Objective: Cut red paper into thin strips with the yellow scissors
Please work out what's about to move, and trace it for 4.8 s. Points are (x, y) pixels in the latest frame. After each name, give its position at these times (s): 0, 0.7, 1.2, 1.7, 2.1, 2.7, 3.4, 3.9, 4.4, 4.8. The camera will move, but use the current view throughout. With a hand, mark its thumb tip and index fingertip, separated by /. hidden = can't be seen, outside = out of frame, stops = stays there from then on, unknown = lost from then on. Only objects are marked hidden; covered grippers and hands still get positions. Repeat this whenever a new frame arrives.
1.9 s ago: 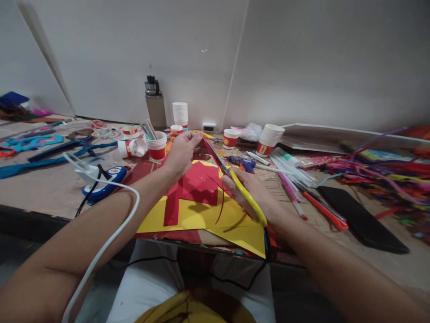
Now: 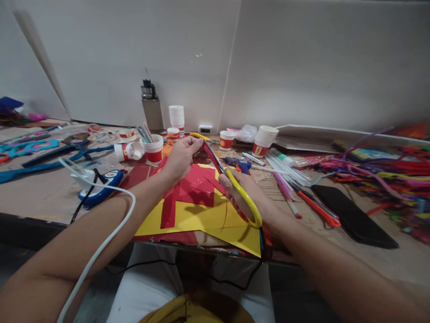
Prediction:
yellow-handled scissors: (239, 172) (247, 168) (233, 181) (237, 190) stops
red paper strip: (209, 152) (211, 162) (201, 151) (208, 156) (208, 148) (239, 169) (218, 171) (213, 173) (220, 178) (226, 169)
red paper strip: hidden (203, 160) (198, 163) (201, 165) (201, 170) (212, 175) (207, 151) (212, 188) (208, 172) (200, 152)
left hand: (206, 138)/(201, 146) (195, 137)/(194, 141) (188, 136)/(190, 140) (195, 137)/(193, 143) (200, 134)/(200, 141) (219, 155)/(216, 163) (218, 152)/(219, 151) (220, 158)/(220, 159) (221, 153)/(220, 160) (221, 152)/(212, 157)

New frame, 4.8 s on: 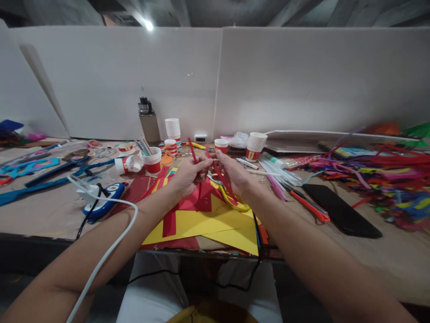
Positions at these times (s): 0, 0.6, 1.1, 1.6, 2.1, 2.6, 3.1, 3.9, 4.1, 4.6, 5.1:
red paper strip: (220, 175) (210, 167) (205, 166) (218, 177) (220, 177) (222, 153) (228, 149) (235, 140) (237, 138) (213, 156) (198, 150)
red paper strip: (196, 161) (192, 161) (190, 161) (204, 161) (203, 168) (203, 164) (183, 167) (186, 159) (186, 158) (196, 159) (186, 166)
left hand: (214, 160)/(207, 166) (207, 154)/(204, 158) (204, 152)/(202, 156) (220, 164)/(218, 167) (208, 153)/(215, 159) (220, 163)/(216, 170) (199, 149)/(199, 155) (186, 145)/(196, 147) (185, 146)/(192, 145) (212, 156)/(212, 159) (196, 145)/(188, 149)
right hand: (215, 151)/(207, 158) (206, 165)/(208, 172) (207, 160)/(206, 173) (219, 151)/(221, 157) (222, 150)/(224, 154) (231, 143)/(235, 148) (232, 147)/(236, 150) (244, 144)/(247, 145) (249, 142)/(252, 143) (217, 157)/(221, 157) (218, 166)/(219, 169)

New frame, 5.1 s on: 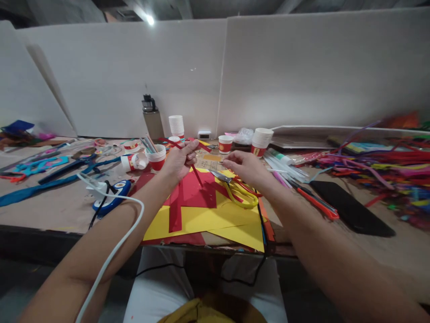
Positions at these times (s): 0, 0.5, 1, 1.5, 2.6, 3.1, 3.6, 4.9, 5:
yellow-handled scissors: (233, 186) (232, 178) (236, 174) (233, 175) stops
red paper strip: (191, 162) (182, 149) (190, 154) stops
right hand: (223, 162)/(224, 165) (236, 184)/(233, 173) (232, 181)/(226, 170) (224, 178)/(230, 184) stops

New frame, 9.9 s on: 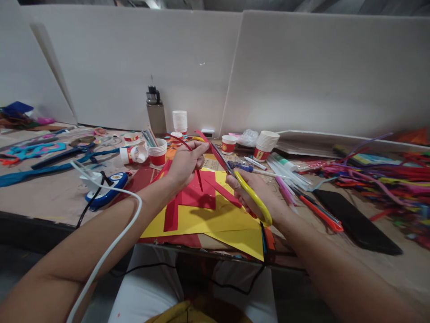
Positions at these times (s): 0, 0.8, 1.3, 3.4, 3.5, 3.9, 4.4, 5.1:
left hand: (212, 143)/(207, 148) (203, 139)/(196, 144) (207, 141)/(198, 147) (203, 138)/(198, 142) (206, 139)/(200, 143) (211, 144)/(206, 149) stops

